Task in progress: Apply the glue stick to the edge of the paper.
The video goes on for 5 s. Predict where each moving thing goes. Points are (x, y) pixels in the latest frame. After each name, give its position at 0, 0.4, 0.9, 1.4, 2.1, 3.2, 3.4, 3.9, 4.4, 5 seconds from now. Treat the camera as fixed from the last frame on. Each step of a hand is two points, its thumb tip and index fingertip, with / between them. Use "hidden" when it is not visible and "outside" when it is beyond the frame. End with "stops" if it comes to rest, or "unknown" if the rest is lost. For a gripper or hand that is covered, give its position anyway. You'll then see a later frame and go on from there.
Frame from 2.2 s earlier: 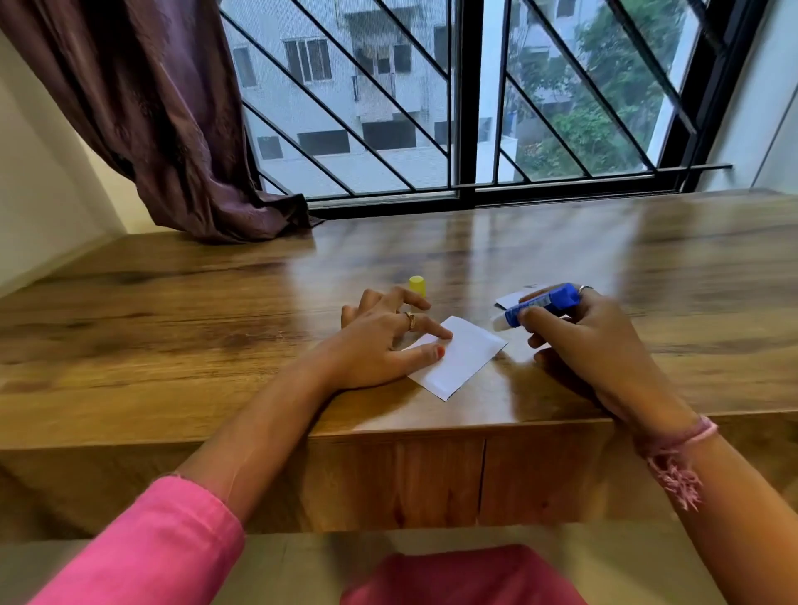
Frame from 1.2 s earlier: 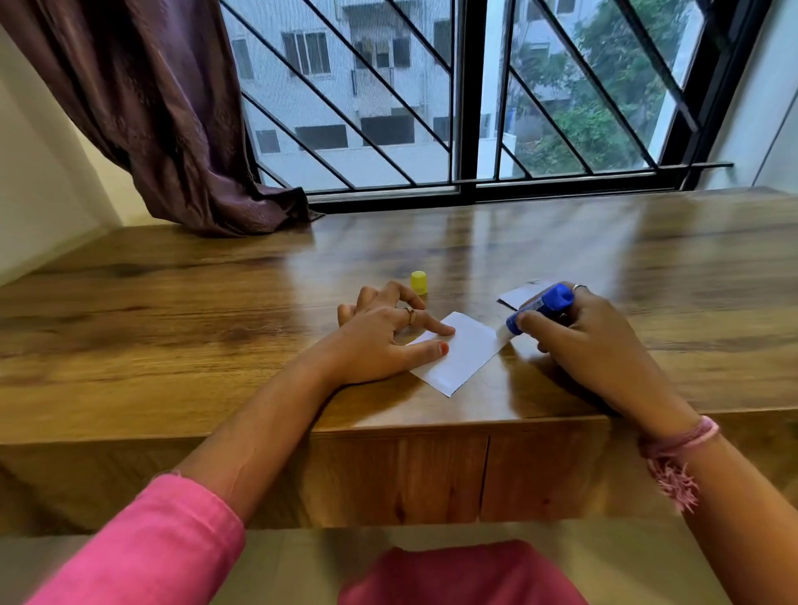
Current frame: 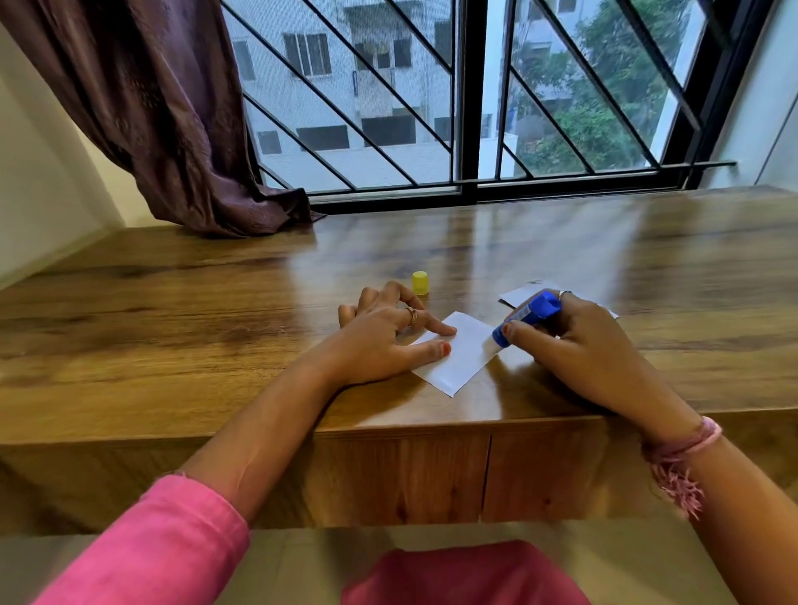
blue glue stick: (524, 319) (515, 325) (511, 330) (493, 352) (492, 354) (509, 336) (515, 330) (519, 326) (526, 320) (538, 310)
right hand: (506, 327)/(513, 328) (494, 329)/(518, 344) (490, 335)/(530, 350) (476, 361)/(485, 359) (476, 361)/(476, 355) (485, 341)/(500, 345) (493, 338)/(507, 341) (498, 329)/(511, 332) (504, 321)/(517, 329) (517, 311)/(529, 318)

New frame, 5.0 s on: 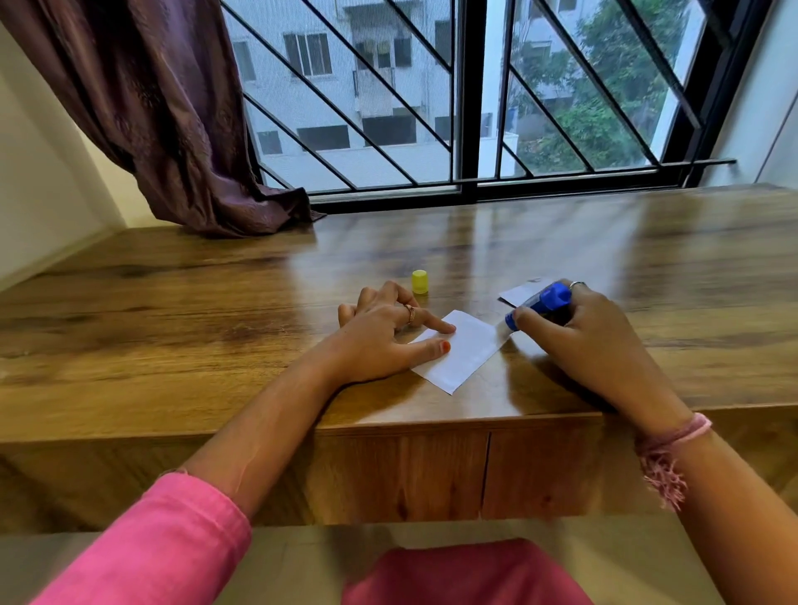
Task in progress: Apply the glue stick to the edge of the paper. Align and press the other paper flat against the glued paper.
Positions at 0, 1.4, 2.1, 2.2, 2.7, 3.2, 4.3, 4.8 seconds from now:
blue glue stick: (536, 308) (475, 243) (439, 254) stops
small white paper sheet: (458, 351) (458, 351) (458, 351) (458, 351) (458, 351) (458, 351) (473, 351) (497, 352)
white paper sheet with torn corner: (522, 293) (522, 293) (522, 293) (522, 293) (522, 293) (522, 293) (593, 281) (598, 256)
left hand: (450, 341)/(457, 325) (389, 282)/(389, 278) (389, 290)/(387, 284) (390, 290)/(387, 284) (391, 292)/(390, 285) (437, 317)/(433, 299) (464, 351)/(468, 333) (490, 349)/(504, 335)
right hand: (516, 309)/(528, 316) (469, 254)/(467, 241) (444, 268)/(439, 250) (443, 268)/(437, 251) (456, 261)/(447, 238) (554, 282)/(565, 260) (557, 289)/(553, 276) (562, 284)/(544, 275)

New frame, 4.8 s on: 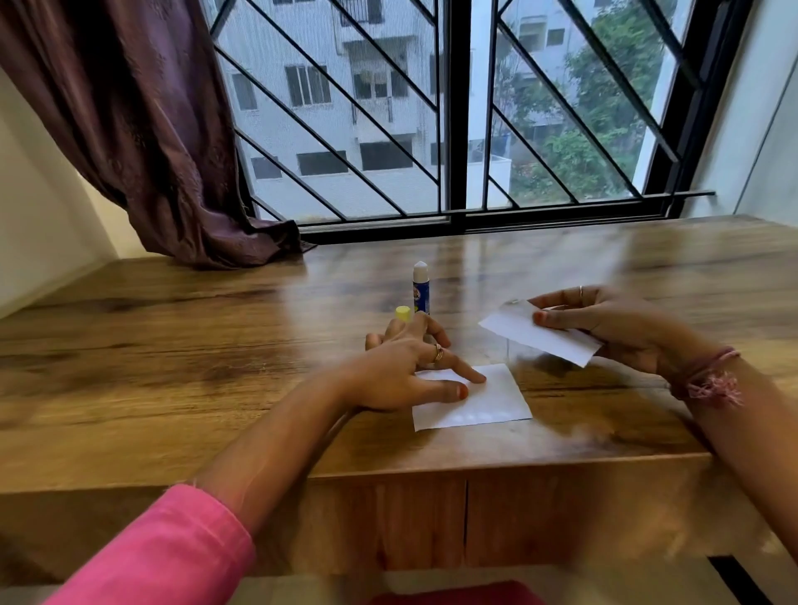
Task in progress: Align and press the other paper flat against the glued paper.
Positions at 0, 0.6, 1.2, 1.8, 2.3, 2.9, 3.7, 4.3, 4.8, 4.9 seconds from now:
small white paper sheet: (471, 398) (474, 396) (507, 423) stops
white paper sheet with torn corner: (540, 332) (530, 336) (518, 338) (414, 355) (420, 368) (427, 376) (431, 379) stops
left hand: (469, 390)/(484, 374) (448, 392)/(458, 376) (436, 359)/(447, 349) (407, 394)/(416, 376) (404, 397)/(417, 382) (407, 399)/(418, 382) stops
right hand: (540, 323)/(524, 312) (539, 322)/(521, 310) (538, 325)/(515, 313) (479, 345)/(461, 337) (470, 361)/(455, 351) (467, 364)/(453, 355) (463, 368)/(450, 357) stops

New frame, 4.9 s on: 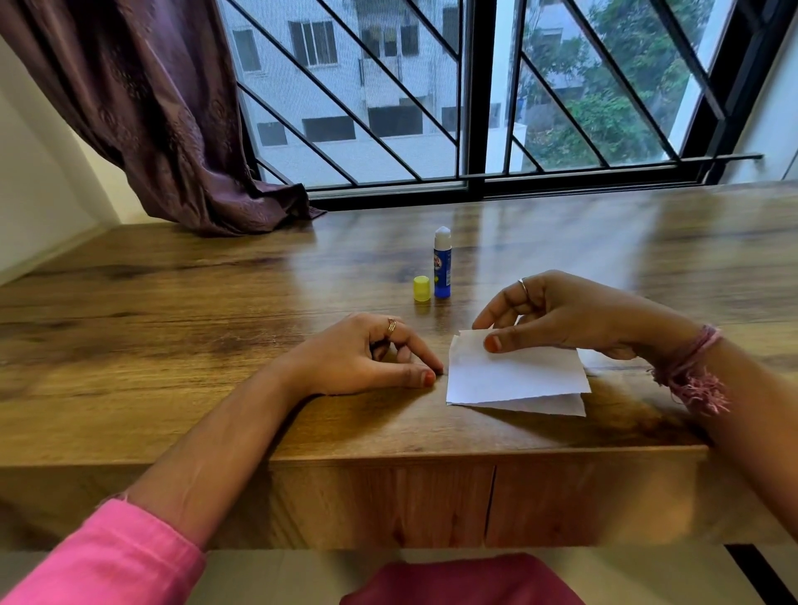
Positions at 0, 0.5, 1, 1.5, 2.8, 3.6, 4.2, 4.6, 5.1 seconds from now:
left hand: (434, 377)/(442, 363) (439, 377)/(445, 361) (449, 373)/(444, 359) (450, 379)/(441, 361) (457, 386)/(444, 360) (460, 389)/(442, 380) stops
right hand: (489, 345)/(473, 332) (490, 345)/(472, 333) (489, 345)/(473, 332) (493, 345)/(474, 331) (491, 345)/(474, 331) (521, 345)/(499, 318) (532, 348)/(512, 326) stops

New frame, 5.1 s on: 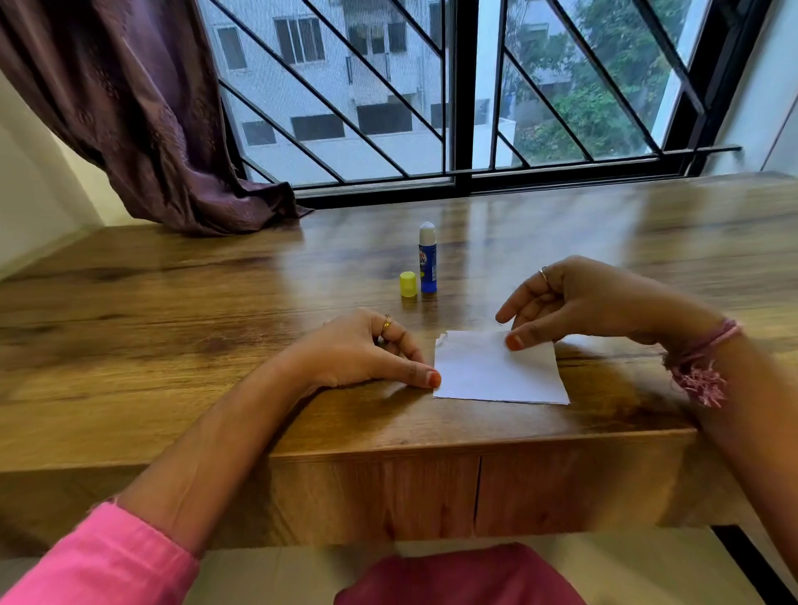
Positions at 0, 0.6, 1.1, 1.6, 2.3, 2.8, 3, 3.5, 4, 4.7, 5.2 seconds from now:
left hand: (442, 381)/(426, 373) (445, 382)/(427, 376) (444, 382)/(428, 376) (443, 382)/(428, 375) (443, 380)/(428, 374) (441, 380)/(424, 376) (440, 375)/(426, 370) (494, 395)/(489, 379) (573, 463)/(563, 395) (572, 457)/(557, 395) (513, 385)/(494, 383)
right hand: (515, 345)/(497, 322) (516, 350)/(498, 322) (503, 335)/(473, 346) (507, 357)/(452, 392) (605, 373)/(544, 399) (619, 370)/(616, 353) (589, 365)/(550, 352) (553, 400)/(507, 377) (588, 402)/(527, 392) (589, 343)/(552, 359) (585, 371)/(535, 368)

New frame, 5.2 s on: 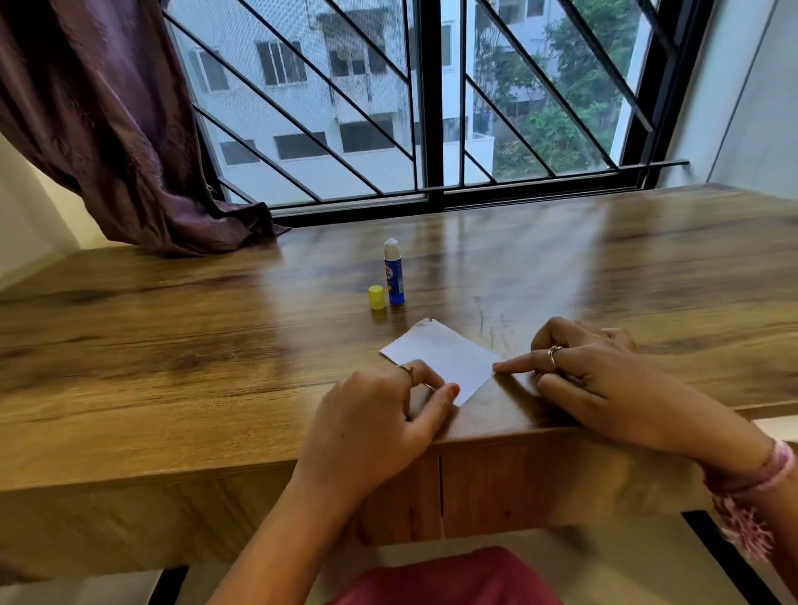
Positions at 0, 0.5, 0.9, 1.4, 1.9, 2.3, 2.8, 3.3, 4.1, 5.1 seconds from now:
white paper sheet with torn corner: (441, 361) (451, 361) (453, 367) (447, 365) (447, 365) (447, 365) (447, 365) (456, 368) (433, 364) (444, 368)
left hand: (462, 386)/(450, 386) (440, 372)/(418, 342) (434, 367)/(446, 339) (486, 458)/(482, 404) (485, 452)/(481, 399) (485, 444)/(481, 399) (483, 443)/(482, 400) (469, 418)/(464, 400) (421, 371)/(406, 339) (458, 418)/(469, 390)
right hand: (530, 372)/(487, 371) (529, 361)/(486, 356) (521, 383)/(473, 377) (509, 397)/(455, 395) (512, 336)/(474, 345) (512, 334)/(476, 337) (512, 328)/(473, 339) (520, 339)/(501, 319) (536, 365)/(505, 339) (518, 385)/(475, 389)

